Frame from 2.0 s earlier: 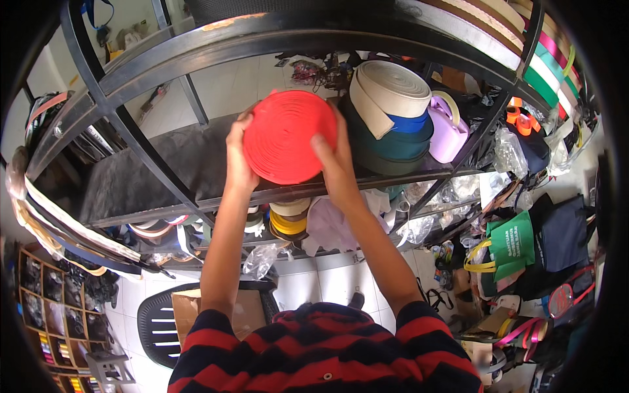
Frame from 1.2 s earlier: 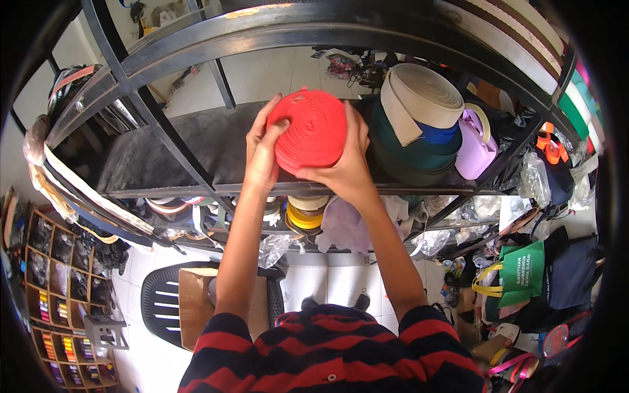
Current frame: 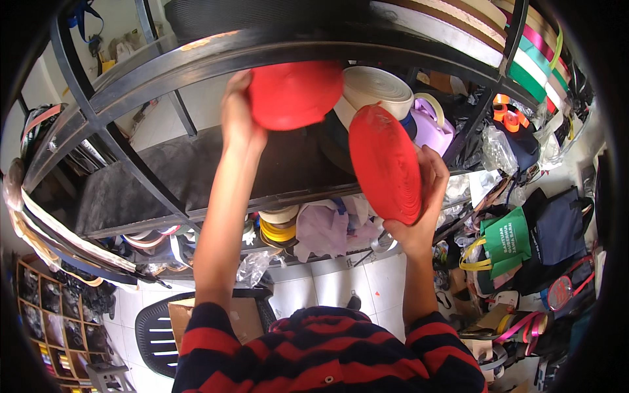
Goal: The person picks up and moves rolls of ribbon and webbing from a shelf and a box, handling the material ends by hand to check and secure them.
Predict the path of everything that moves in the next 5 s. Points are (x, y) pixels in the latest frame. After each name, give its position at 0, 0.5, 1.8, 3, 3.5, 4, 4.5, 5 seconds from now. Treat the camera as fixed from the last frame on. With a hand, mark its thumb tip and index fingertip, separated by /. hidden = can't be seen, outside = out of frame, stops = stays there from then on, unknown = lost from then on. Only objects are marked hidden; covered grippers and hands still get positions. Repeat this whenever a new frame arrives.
red webbing roll: (385, 164) (442, 170) (419, 84) (383, 76) (389, 71) stops
red webbing roll: (295, 93) (373, 82) (373, 86) (378, 92) (384, 88) stops
left hand: (248, 74)/(254, 63) (339, 40)/(338, 35) (371, 95)/(347, 62) (306, 71)/(315, 68) (328, 85)/(336, 87) (292, 182)/(300, 191) (308, 283)/(313, 285) (359, 345)/(363, 349)
right hand: (378, 221)/(427, 149) (435, 219)/(467, 163) (405, 97)/(435, 69) (429, 92)/(423, 81) (405, 137)/(416, 124) (413, 196)/(410, 181) (373, 280)/(374, 278) (413, 327)/(414, 328)

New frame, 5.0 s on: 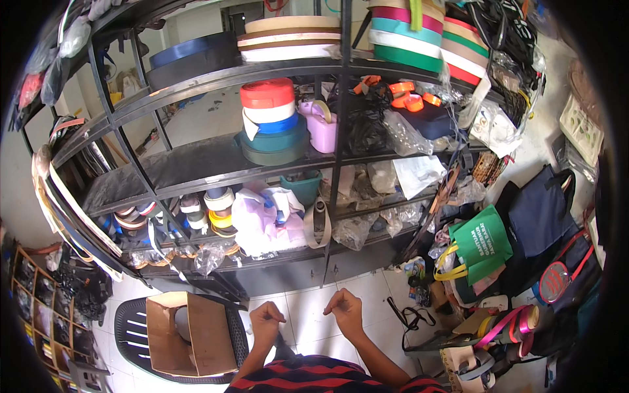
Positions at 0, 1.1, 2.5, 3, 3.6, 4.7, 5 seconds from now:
left hand: (278, 320)/(278, 321) (289, 319)/(292, 321) (282, 309)/(289, 317) outside/(422, 172) (321, 374)/(370, 214) (295, 350)/(296, 352) (300, 353)/(301, 353)
right hand: (332, 307)/(330, 305) (349, 315)/(340, 318) (347, 328)/(342, 330) (346, 328)/(340, 330) (355, 328)/(350, 329) (322, 374)/(320, 372) (325, 388)/(321, 384)

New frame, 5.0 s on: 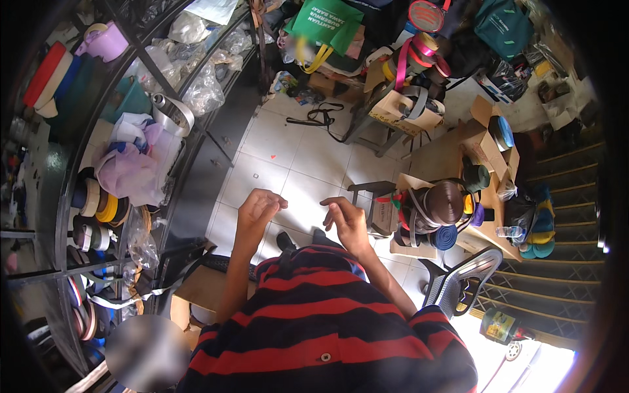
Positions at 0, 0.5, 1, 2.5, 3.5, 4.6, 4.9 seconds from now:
left hand: (276, 203)/(277, 202) (306, 211)/(311, 221) (376, 236)/(378, 238) (323, 358)/(327, 357) (310, 368)/(315, 366) (331, 374)/(336, 371) (368, 360)/(370, 357)
right hand: (331, 203)/(324, 206) (368, 217)/(364, 211) (415, 237)/(414, 229) (361, 346)/(357, 340) (345, 362)/(337, 355) (362, 369)/(351, 361) (391, 356)/(383, 347)

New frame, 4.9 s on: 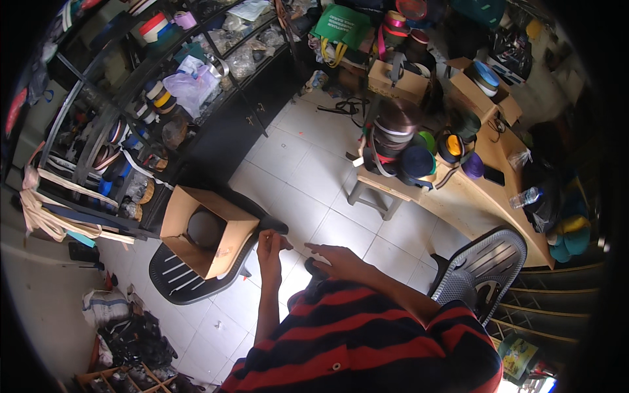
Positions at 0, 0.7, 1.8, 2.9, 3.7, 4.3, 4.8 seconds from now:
left hand: (276, 233)/(280, 235) (338, 246)/(339, 247) (311, 244)/(313, 244) (227, 238)/(232, 241) (243, 166)/(254, 180) (254, 135)/(266, 142) (242, 141)/(247, 141)
right hand: (316, 265)/(308, 247) (377, 267)/(379, 243) (356, 261)/(353, 256) (257, 240)/(263, 240) (274, 171)/(275, 172) (293, 129)/(297, 134) (278, 135)/(277, 134)

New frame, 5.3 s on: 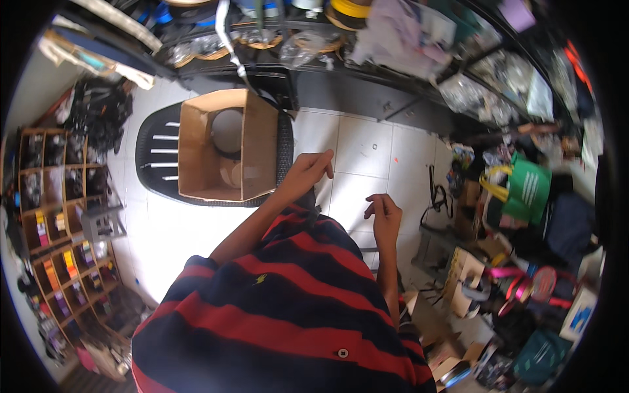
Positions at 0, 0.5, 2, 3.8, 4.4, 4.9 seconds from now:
white webbing roll: (232, 174) (232, 174) (252, 178) (215, 151) (187, 108) (278, 79)
left hand: (331, 159)/(330, 172) (247, 123)/(261, 138) (256, 182)/(247, 185) (222, 158)/(202, 154) (204, 130)/(197, 121) (277, 90)/(265, 64)
right hand: (373, 198)/(367, 199) (312, 120)/(310, 120) (229, 150)/(231, 150) (233, 144)/(222, 139) (202, 103)/(203, 84) (298, 99)/(291, 71)

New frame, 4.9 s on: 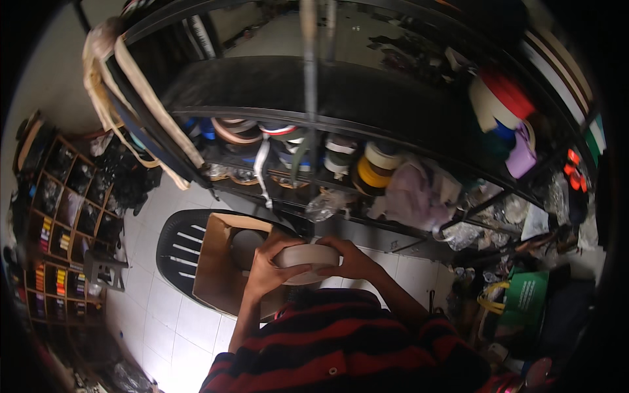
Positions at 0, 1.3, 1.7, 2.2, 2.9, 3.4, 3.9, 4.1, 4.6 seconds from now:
white webbing roll: (307, 262) (534, 316) (416, 335) (420, 347) (466, 293) (589, 267) (536, 287) (480, 294) (395, 350)
left hand: (304, 267)/(298, 242) (333, 331)/(339, 322) (397, 362)/(394, 325) (423, 359)/(427, 339) (406, 337)/(402, 302) (358, 323)/(359, 319) (407, 316)/(400, 304) (400, 334)/(391, 310) (390, 360)/(383, 332)
right hand: (320, 274)/(317, 244) (540, 336)/(540, 313) (434, 342)/(438, 317) (420, 351)/(424, 321) (476, 291)/(488, 273) (513, 298)/(532, 281) (506, 318)/(536, 305) (490, 316)/(497, 293) (408, 365)/(415, 328)

